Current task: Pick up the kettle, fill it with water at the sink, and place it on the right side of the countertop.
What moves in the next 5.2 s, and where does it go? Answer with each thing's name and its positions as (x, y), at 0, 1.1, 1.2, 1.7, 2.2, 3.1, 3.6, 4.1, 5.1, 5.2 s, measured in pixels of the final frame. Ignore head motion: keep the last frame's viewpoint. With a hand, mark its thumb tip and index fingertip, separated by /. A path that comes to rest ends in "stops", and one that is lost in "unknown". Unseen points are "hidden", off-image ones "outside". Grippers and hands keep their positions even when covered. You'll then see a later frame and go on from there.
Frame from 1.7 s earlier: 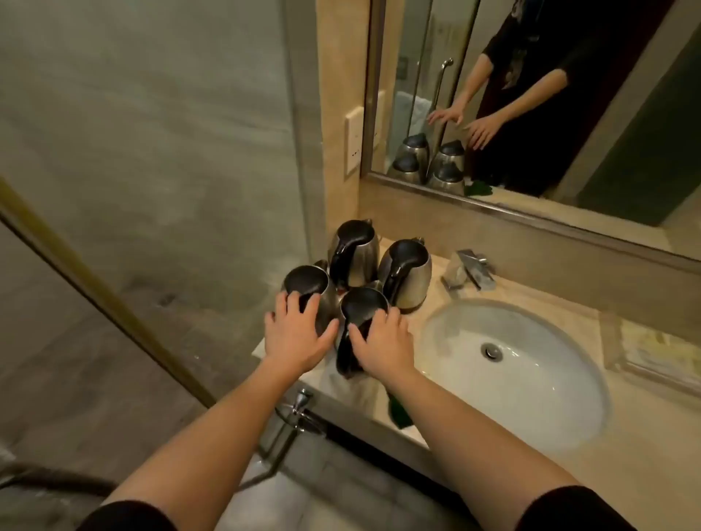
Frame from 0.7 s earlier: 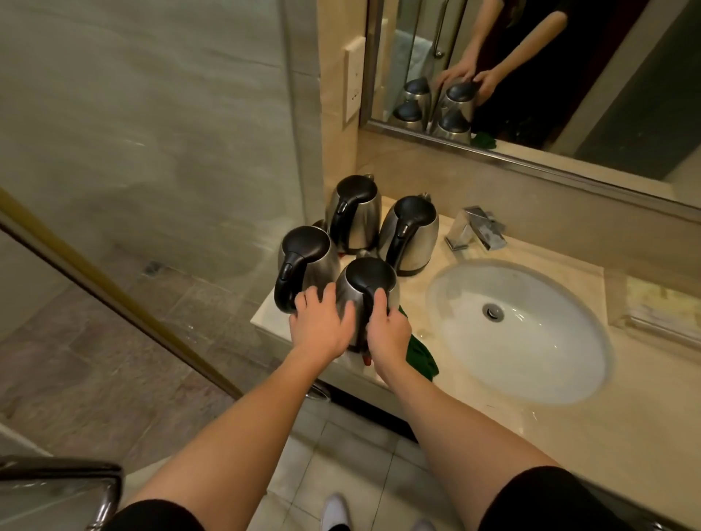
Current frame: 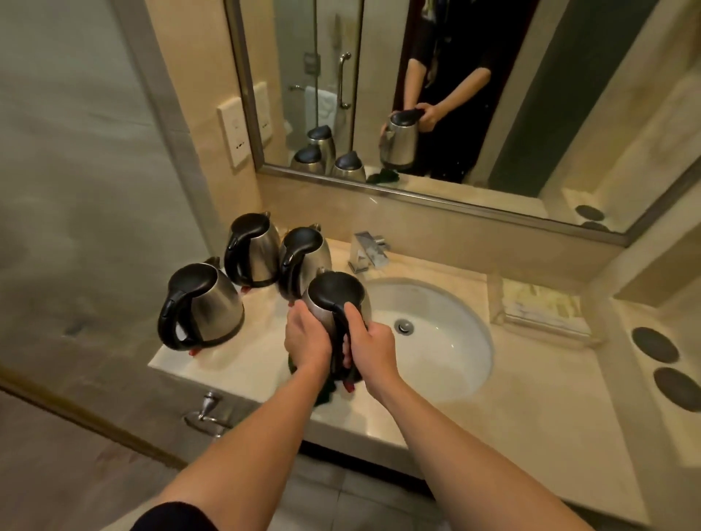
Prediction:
steel kettle with black lid and handle: (335, 321) (390, 305) (393, 304) (413, 307) (404, 316) (392, 305) (390, 300) stops
left hand: (295, 304)/(317, 307) (356, 285)/(363, 290) (360, 288)/(368, 292) (377, 288)/(390, 292) (377, 284)/(386, 290) (395, 246)/(392, 241) stops
right hand: (349, 306)/(342, 340) (407, 293)/(397, 320) (410, 292)/(403, 318) (427, 293)/(425, 317) (418, 298)/(418, 320) (407, 297)/(408, 316) (406, 293)/(410, 311) stops

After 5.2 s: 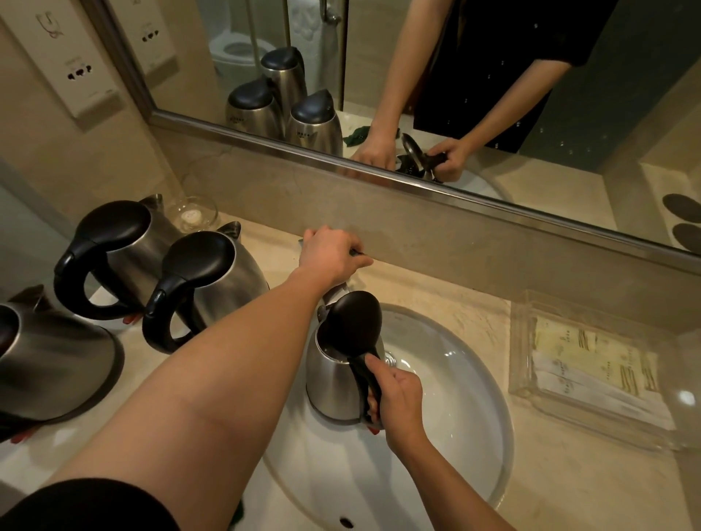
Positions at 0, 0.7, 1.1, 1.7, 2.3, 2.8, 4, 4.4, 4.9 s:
left hand: (371, 253)/(361, 249) (348, 243)/(350, 239) (333, 255)/(334, 244) (313, 334)/(334, 343) (310, 326)/(329, 331) (309, 325)/(331, 330) (315, 328)/(335, 334) (311, 326)/(333, 331) (309, 326)/(331, 330)

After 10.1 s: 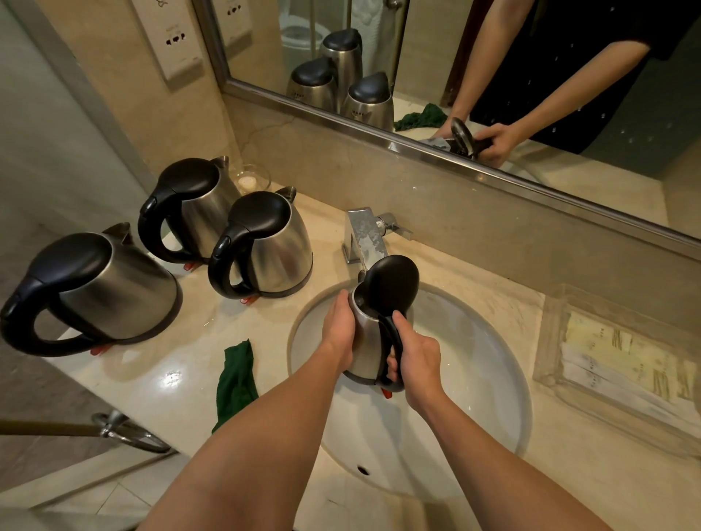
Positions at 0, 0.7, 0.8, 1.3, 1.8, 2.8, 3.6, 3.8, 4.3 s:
chrome faucet lever: (393, 224) (393, 224) (393, 224) (393, 224) (393, 224) (393, 224) (393, 224) (401, 233) (403, 237)
left hand: (351, 291)/(372, 303) (350, 292)/(370, 305) (348, 292)/(370, 305) (349, 292)/(367, 301) (350, 291)/(368, 296) (349, 289)/(368, 297) (392, 202)/(394, 198) (429, 232)/(426, 224) (423, 235)/(410, 249)

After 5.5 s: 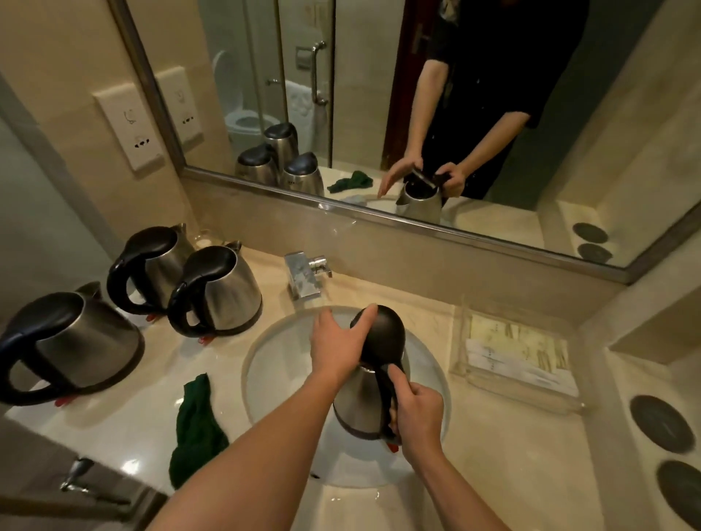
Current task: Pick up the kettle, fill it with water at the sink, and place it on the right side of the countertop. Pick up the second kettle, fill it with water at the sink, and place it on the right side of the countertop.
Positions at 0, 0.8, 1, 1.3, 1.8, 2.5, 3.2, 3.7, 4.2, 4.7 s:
steel kettle with black lid and handle: (371, 380) (481, 450) (513, 461) (539, 471) (540, 464) (545, 461) (539, 464) stops
left hand: (373, 305)/(332, 305) (490, 391)/(493, 408) (532, 406)/(532, 415) (559, 417)/(563, 428) (564, 419)/(570, 432) (431, 428)/(419, 373) (82, 361)/(86, 324) (132, 306)/(136, 282) (142, 308)/(150, 289) (164, 304)/(171, 284)
right hand: (389, 368)/(389, 409) (528, 470)/(516, 521) (569, 488)/outside (604, 505)/outside (605, 508)/outside outside/(599, 527) (100, 375)/(143, 343) (162, 306)/(191, 307) (176, 282)/(176, 300) (185, 280)/(181, 308)

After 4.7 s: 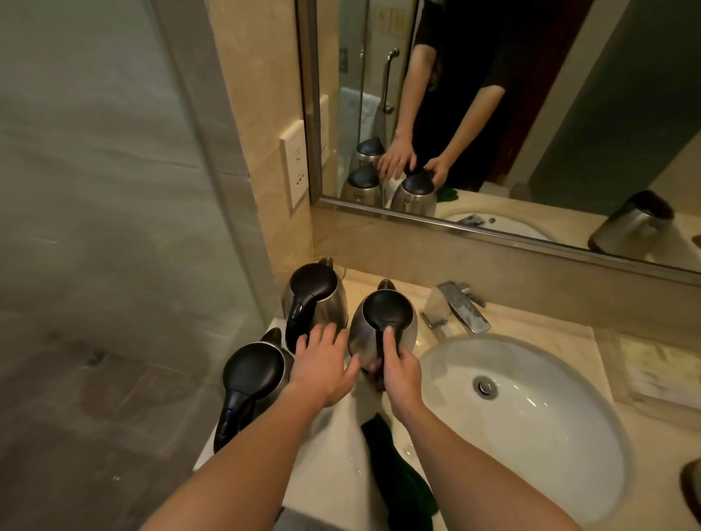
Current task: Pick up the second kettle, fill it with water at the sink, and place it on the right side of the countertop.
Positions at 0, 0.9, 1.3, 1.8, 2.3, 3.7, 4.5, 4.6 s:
steel kettle with black lid and handle: (383, 331) (486, 368) (499, 393) (495, 400) (484, 393) (472, 376) stops
left hand: (358, 350)/(346, 325) (467, 338)/(482, 351) (492, 365)/(502, 373) (480, 369)/(490, 377) (460, 346)/(467, 358) (484, 299)/(481, 292) stops
right hand: (387, 327)/(372, 353) (558, 367)/(536, 405) (571, 395)/(563, 429) (563, 389)/(559, 428) (534, 376)/(535, 412) (520, 358)/(519, 392) stops

